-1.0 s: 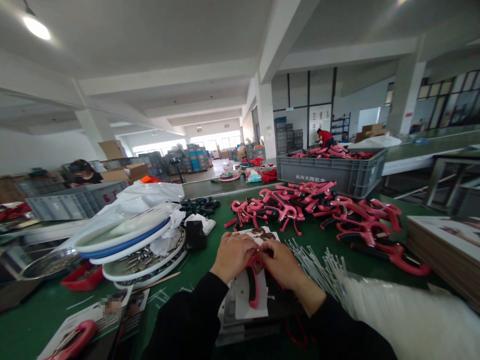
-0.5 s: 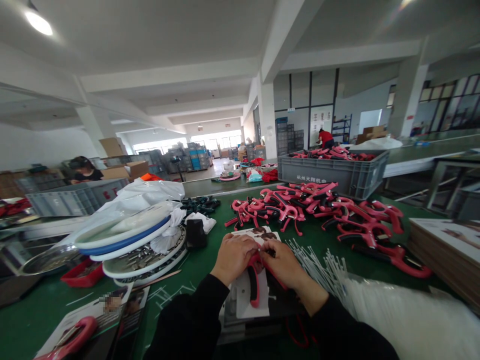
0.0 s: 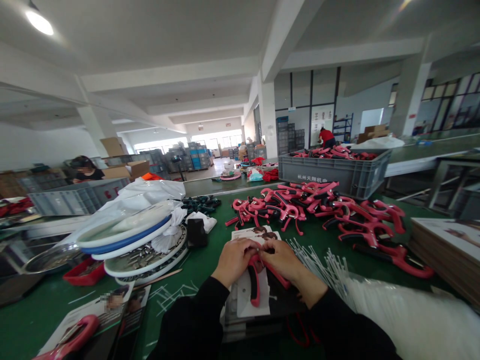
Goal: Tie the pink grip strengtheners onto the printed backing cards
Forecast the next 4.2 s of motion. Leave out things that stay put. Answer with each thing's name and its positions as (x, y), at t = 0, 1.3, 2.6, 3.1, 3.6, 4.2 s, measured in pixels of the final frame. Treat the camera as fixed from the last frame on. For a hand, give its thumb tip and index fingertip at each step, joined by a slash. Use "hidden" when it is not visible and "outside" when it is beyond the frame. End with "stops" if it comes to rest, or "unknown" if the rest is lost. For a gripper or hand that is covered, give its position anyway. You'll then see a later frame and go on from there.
pink and black grip strengthener: (256, 267) (249, 267) (257, 276) stops
printed backing card: (252, 288) (251, 285) (259, 296) (258, 301) stops
white zip tie: hidden (250, 257) hidden hidden (260, 277) (248, 289)
left hand: (255, 250)/(260, 251) (250, 265)/(248, 258) (255, 261)/(251, 253) (255, 265)/(250, 249) (222, 263)/(212, 253) (238, 301)/(244, 295)
right hand: (260, 252)/(259, 256) (254, 252)/(252, 258) (270, 279)/(266, 289) (267, 291)/(265, 301) (270, 297)/(264, 297) (278, 320)/(270, 317)

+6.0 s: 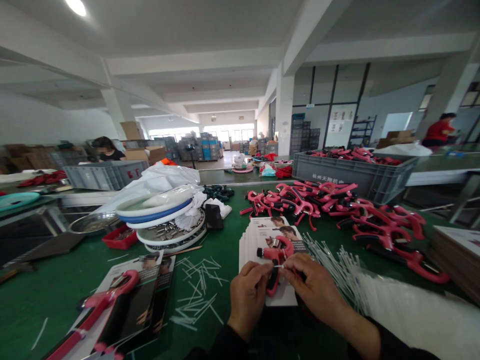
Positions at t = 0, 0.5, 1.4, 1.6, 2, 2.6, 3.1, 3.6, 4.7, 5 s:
left hand: (264, 273)/(273, 267) (264, 272)/(272, 267) (265, 272)/(274, 267) (263, 271)/(273, 266) (263, 271)/(272, 266) (263, 271)/(272, 266) (263, 271)/(272, 266) (263, 271)/(273, 265) (274, 270)/(282, 270) (274, 271)/(280, 267)
right hand: (283, 268)/(283, 276) (282, 269)/(283, 276) (281, 269)/(281, 276) (281, 269)/(282, 276) (281, 268)/(282, 276) (281, 269)/(282, 277) (281, 269)/(281, 277) (279, 269)/(280, 277) (281, 272)/(281, 277) (273, 275)/(279, 274)

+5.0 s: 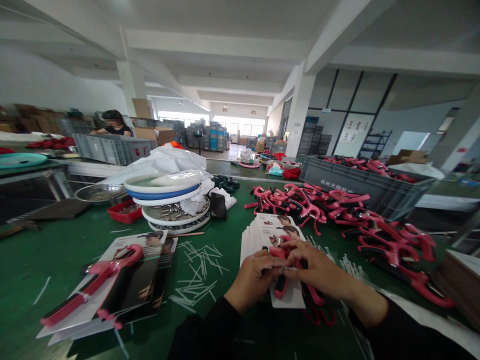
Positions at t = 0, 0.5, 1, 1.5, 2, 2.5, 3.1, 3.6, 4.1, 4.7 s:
pink and black grip strengthener: (284, 260) (290, 256) (293, 247) (294, 247) (292, 246) (292, 248) (293, 247) stops
printed backing card: (288, 276) (292, 270) (292, 264) (291, 265) (291, 264) (299, 266) (298, 263) (290, 259) (286, 258) (289, 255)
white zip tie: (287, 267) (289, 261) (291, 256) (297, 254) (300, 255) (293, 248) (294, 246) hidden hidden hidden
left hand: (283, 269)/(289, 266) (295, 286)/(298, 276) (278, 264)/(288, 254) (293, 264)/(294, 263) (291, 266)/(291, 263) (289, 264)/(291, 250) (288, 266)/(289, 266) (283, 263)/(287, 264) (283, 267)/(285, 266) (279, 260)/(285, 261)
right hand: (282, 272)/(287, 273) (311, 278)/(298, 275) (302, 277)/(297, 277) (310, 271)/(301, 271) (309, 280)/(308, 284) (331, 297)/(324, 291) (337, 278)/(320, 266) (298, 271)/(287, 264) (294, 269)/(287, 266) (288, 276)/(282, 266)

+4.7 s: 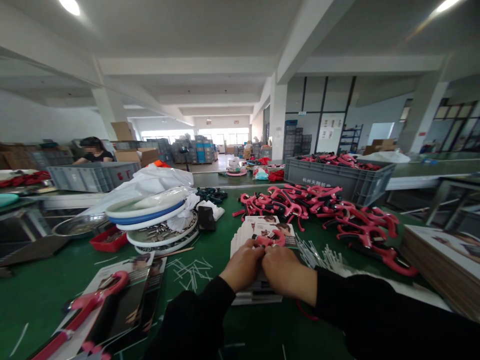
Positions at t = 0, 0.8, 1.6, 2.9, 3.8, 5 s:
pink and black grip strengthener: (270, 243) (267, 244) (267, 246) (266, 247) (260, 246) (261, 244)
red-handled scissors: (308, 309) (308, 309) (308, 309) (303, 296) (289, 235) (283, 234)
left hand: (260, 259)/(266, 260) (261, 259)/(265, 260) (260, 264)/(264, 264) (250, 270)/(256, 256) (267, 259)/(264, 261) (261, 251)/(263, 259)
right hand: (269, 272)/(264, 265) (271, 267)/(266, 262) (269, 262)/(271, 266) (318, 308)/(305, 297) (297, 239)/(283, 237) (284, 240)/(279, 240)

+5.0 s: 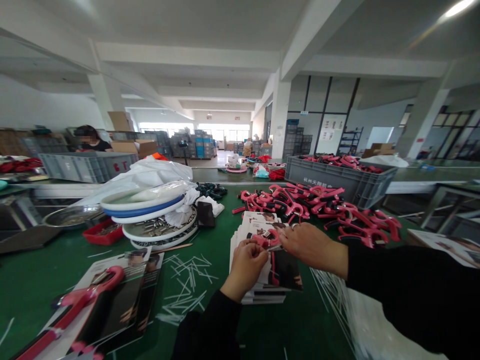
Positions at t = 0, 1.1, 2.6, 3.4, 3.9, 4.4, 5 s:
pink and black grip strengthener: (267, 244) (265, 249) (267, 249) (172, 266) (101, 279) stops
printed backing card: (273, 260) (267, 263) (265, 266) (175, 280) (115, 289) stops
white zip tie: hidden (266, 252) (255, 252) hidden hidden hidden hidden
red-handled scissors: (289, 234) (279, 259) (288, 261) (311, 285) stops
printed backing card: hidden hidden hidden (261, 238) (264, 238) (262, 255) (259, 282)
white zip tie: hidden hidden hidden hidden hidden (335, 218) (288, 245)
left hand: (264, 251)/(266, 260) (251, 260)/(249, 254) (247, 256)/(249, 255) unknown
right hand: (289, 240)/(284, 241) (278, 282)/(281, 262) (289, 274)/(292, 268) (309, 278)/(304, 277) (313, 254)/(314, 249) (328, 232)/(328, 235) (285, 253)/(288, 259)

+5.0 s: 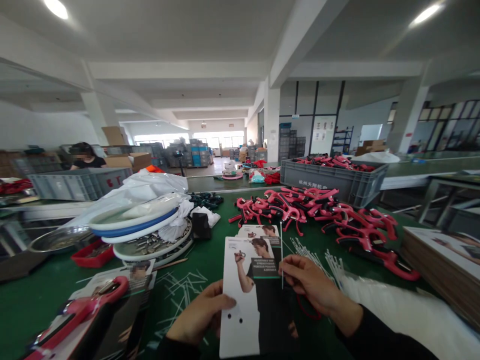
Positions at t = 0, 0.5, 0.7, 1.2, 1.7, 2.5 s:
printed backing card: (257, 296) (256, 302) (250, 296) (246, 279) (239, 263) (235, 264)
white zip tie: (282, 255) (267, 256) (266, 248) (280, 251) (287, 259) (272, 265)
left hand: (239, 299)/(246, 284) (249, 293)/(254, 298) (243, 286)/(246, 292) (236, 274)/(238, 271) (237, 273)/(242, 265) (239, 270)/(240, 261)
right hand: (279, 264)/(283, 270) (263, 268)/(268, 278) (262, 260)/(266, 266) (258, 262)/(261, 264) (261, 258)/(264, 261) (245, 265)/(250, 274)

